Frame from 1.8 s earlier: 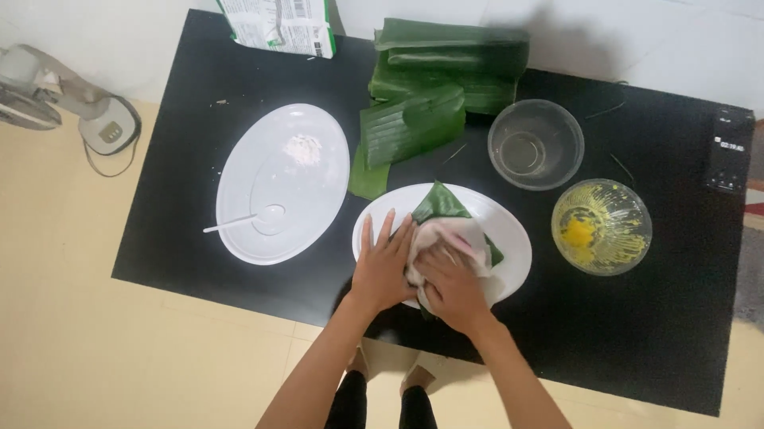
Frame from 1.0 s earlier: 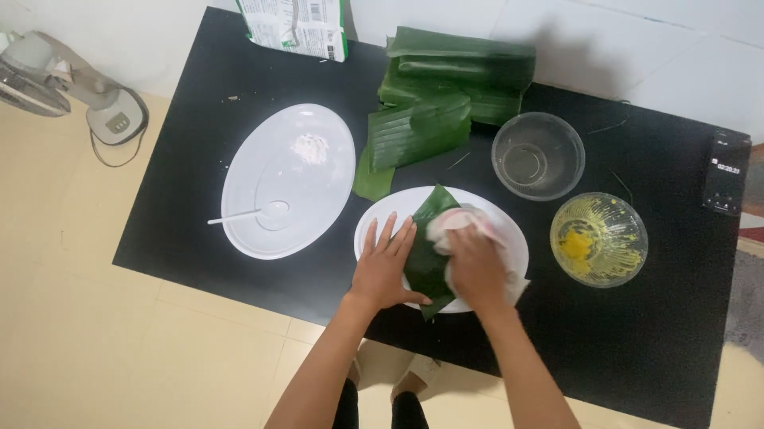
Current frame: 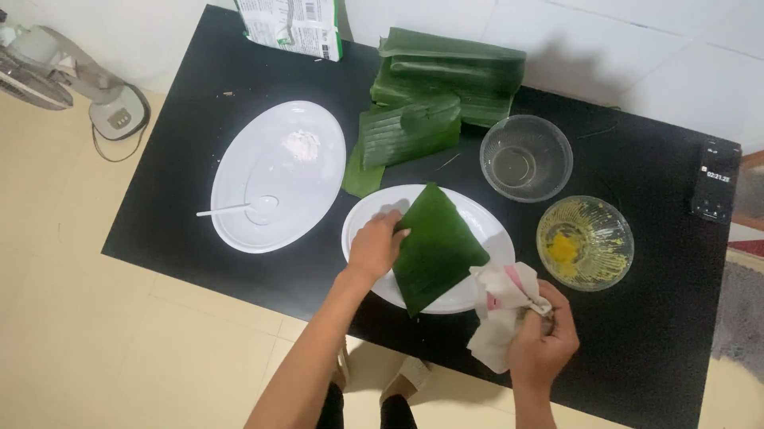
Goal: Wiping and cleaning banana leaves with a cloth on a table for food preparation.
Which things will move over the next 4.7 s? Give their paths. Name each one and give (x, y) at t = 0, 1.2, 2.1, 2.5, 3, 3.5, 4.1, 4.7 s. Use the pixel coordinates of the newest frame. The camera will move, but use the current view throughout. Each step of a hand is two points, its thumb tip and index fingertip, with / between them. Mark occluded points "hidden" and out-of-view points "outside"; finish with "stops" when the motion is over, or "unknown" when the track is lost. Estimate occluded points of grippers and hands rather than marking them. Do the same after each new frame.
white cloth with pink stripe: (505, 307) (488, 282) (481, 249) (389, 236) (462, 247) (516, 314) (515, 325) (534, 315)
square banana leaf piece: (437, 248) (418, 253) (418, 251) (437, 245) (417, 252) (429, 252) (425, 250) (431, 253)
left hand: (403, 232)/(398, 224) (385, 279)/(411, 252) (415, 279)/(403, 240) (416, 277)/(406, 239) (416, 277)/(404, 241) (415, 245)/(412, 201) (418, 237)/(420, 210) (427, 305)/(429, 270)
right hand: (534, 312)/(535, 286) (510, 272)/(514, 248) (466, 242)/(468, 236) (391, 245)/(381, 227) (484, 247)/(471, 239) (512, 264)/(513, 255) (494, 267)/(501, 258) (443, 255)/(460, 239)

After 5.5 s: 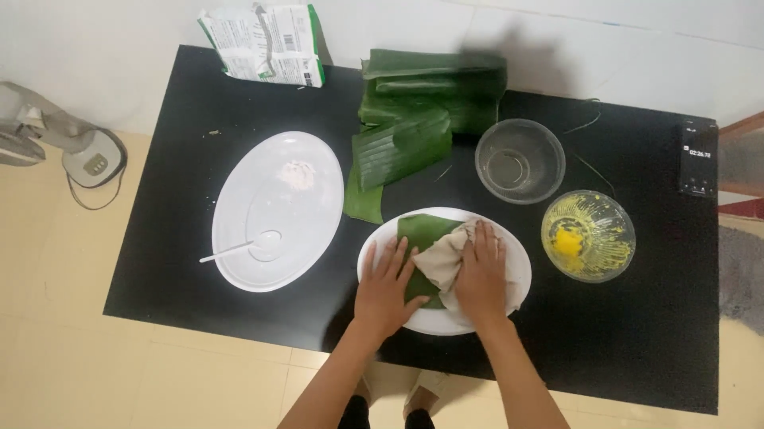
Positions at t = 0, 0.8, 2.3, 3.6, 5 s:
white cloth with pink stripe: (460, 262) (530, 301) (443, 285) (537, 333) (399, 274)
square banana leaf piece: (427, 253) (440, 264) (416, 264) (434, 254) (441, 271)
left hand: (432, 298)/(413, 259) (448, 312)/(442, 268) (435, 312)/(428, 275) (410, 281)/(411, 282) (397, 283)/(385, 258)
right hand: (462, 258)/(463, 241) (546, 296)/(535, 285) (459, 280)/(458, 285) (560, 331)/(573, 319) (399, 276)/(397, 253)

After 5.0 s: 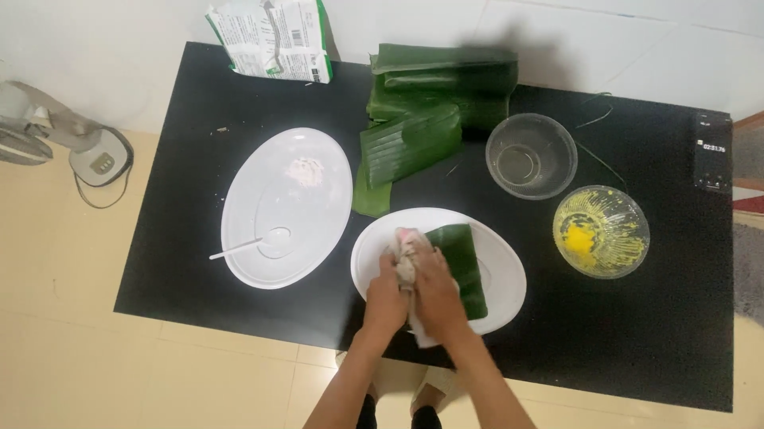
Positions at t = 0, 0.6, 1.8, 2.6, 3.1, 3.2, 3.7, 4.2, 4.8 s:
white cloth with pink stripe: (409, 272) (505, 251) (534, 303) (514, 293) (458, 281) (456, 280) stops
square banana leaf piece: (451, 268) (432, 270) (460, 273) (439, 282) (398, 192) (397, 192) (398, 149) (413, 191) (398, 189)
rectangular banana leaf piece: (411, 144) (411, 144) (411, 144) (411, 144) (411, 144) (411, 144) (411, 144) (411, 144) (421, 113)
white oval plate: (438, 272) (438, 272) (438, 272) (480, 285) stops
left hand: (407, 280)/(394, 256) (407, 275)/(402, 253) (427, 295)/(445, 291) (377, 273)/(394, 263) (352, 195)/(355, 185) (353, 196)/(350, 186) (361, 191)/(337, 149) (380, 203)/(374, 189) (386, 137)/(380, 123)
right hand: (410, 274)/(407, 250) (517, 266)/(514, 239) (574, 305)/(571, 290) (533, 287)/(525, 271) (468, 279)/(461, 261) (466, 278)/(460, 261) (462, 274)/(459, 262) (462, 278)/(460, 264) (455, 273)/(453, 259)

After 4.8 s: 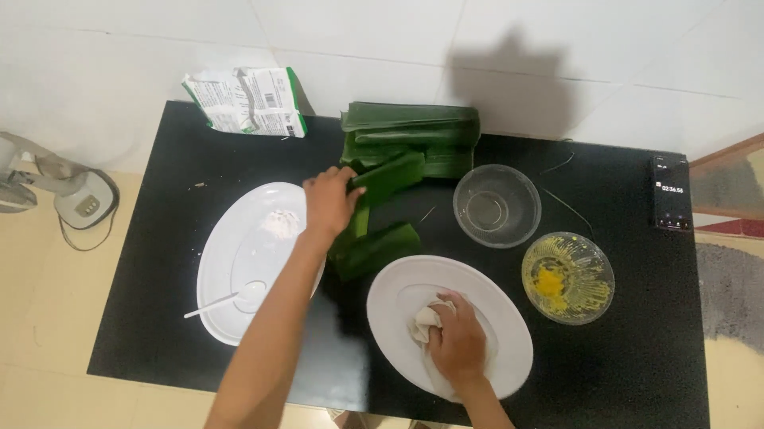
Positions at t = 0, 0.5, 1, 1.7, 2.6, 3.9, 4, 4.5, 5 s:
white cloth with pink stripe: (429, 328) (459, 332) (456, 349) (420, 304) (468, 297) (534, 336) (546, 343) (383, 314) (461, 302)
rectangular banana leaf piece: (384, 181) (384, 280) (411, 334) (405, 324) (407, 319) (429, 314) (424, 320) (428, 311) (408, 316)
white oval plate: (450, 329) (422, 316) (418, 328) stops
left hand: (361, 190)/(354, 177) (365, 298)/(370, 301) (395, 334)/(393, 310) (402, 335)/(385, 290) (410, 331)/(384, 284) (383, 302)/(385, 298) (369, 309)/(391, 306) (383, 340)/(390, 323) (398, 341)/(401, 309)
right hand: (433, 321)/(431, 307) (489, 314)/(478, 308) (491, 324)/(478, 313) (426, 318)/(413, 296) (469, 310)/(466, 292) (564, 351)/(561, 330) (578, 358)/(581, 335) (392, 323)/(399, 304) (459, 310)/(449, 294)

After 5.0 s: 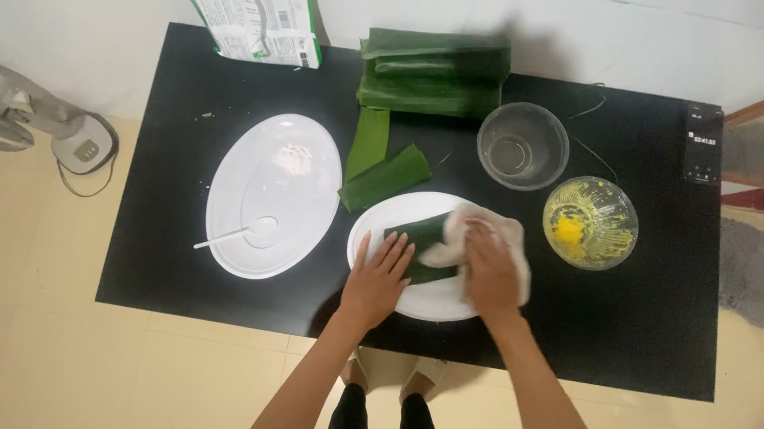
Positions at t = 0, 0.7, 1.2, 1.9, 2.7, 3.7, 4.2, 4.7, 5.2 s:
white cloth with pink stripe: (475, 244) (407, 247) (479, 256) (429, 255) (432, 254) (453, 234) (496, 243) (420, 248) (478, 237)
rectangular banana leaf piece: (425, 248) (448, 246) (433, 254) (436, 251) (436, 251) (430, 254) (437, 250) (430, 259) (427, 263)
left hand: (410, 279)/(413, 249) (406, 287)/(410, 256) (406, 283)/(413, 251) (420, 260)/(412, 228) (445, 301)/(442, 244) (405, 279)/(404, 261) (411, 268)/(398, 240) (399, 269)/(388, 233) (396, 266)/(381, 241)
right hand: (472, 252)/(463, 236) (414, 258)/(407, 240) (496, 255)/(492, 257) (439, 261)/(443, 259) (447, 264)/(443, 235) (453, 248)/(455, 248) (501, 253)/(503, 247) (433, 264)/(430, 264) (480, 251)/(478, 245)

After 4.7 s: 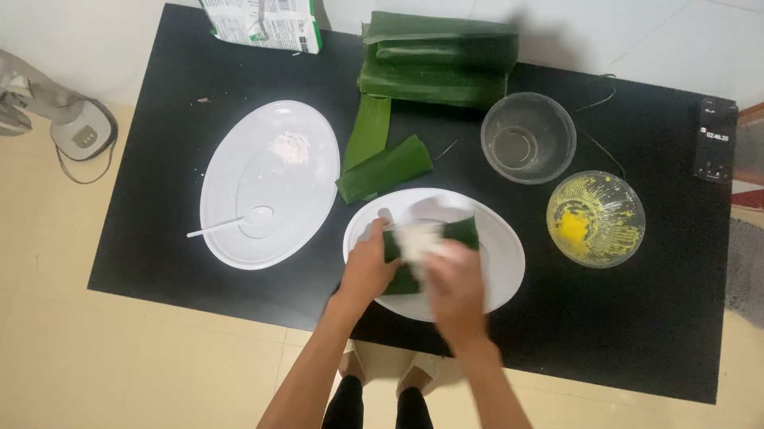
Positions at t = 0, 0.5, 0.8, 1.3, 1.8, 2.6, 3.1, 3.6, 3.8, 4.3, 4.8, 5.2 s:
white cloth with pink stripe: (420, 243) (480, 233) (398, 241) (435, 234) (488, 240) (411, 235) (481, 236) (479, 240) (512, 247) (528, 274) (495, 260) (483, 260)
rectangular banana leaf piece: (430, 254) (427, 258) (441, 249) (432, 250) (430, 253) (446, 246) (433, 245) (435, 244) (443, 244) (438, 231) (383, 234) (425, 245)
left hand: (398, 264)/(388, 226) (395, 260)/(380, 235) (395, 252)/(390, 225) (394, 256)/(380, 243) (391, 253)/(378, 244) (401, 265)/(404, 237) (411, 269)/(404, 233) (411, 269)/(401, 232) (412, 270)/(409, 210) (398, 247)/(392, 251) (396, 272)/(395, 252) (425, 282)/(432, 259)
right hand: (433, 260)/(430, 259) (481, 247)/(480, 241) (408, 260)/(402, 248) (440, 253)/(437, 245) (493, 250)/(488, 251) (417, 252)/(415, 237) (474, 249)/(471, 248) (483, 259)/(482, 249) (520, 259)/(516, 243) (535, 280)/(541, 262) (502, 272)/(501, 252) (497, 257)/(497, 244)

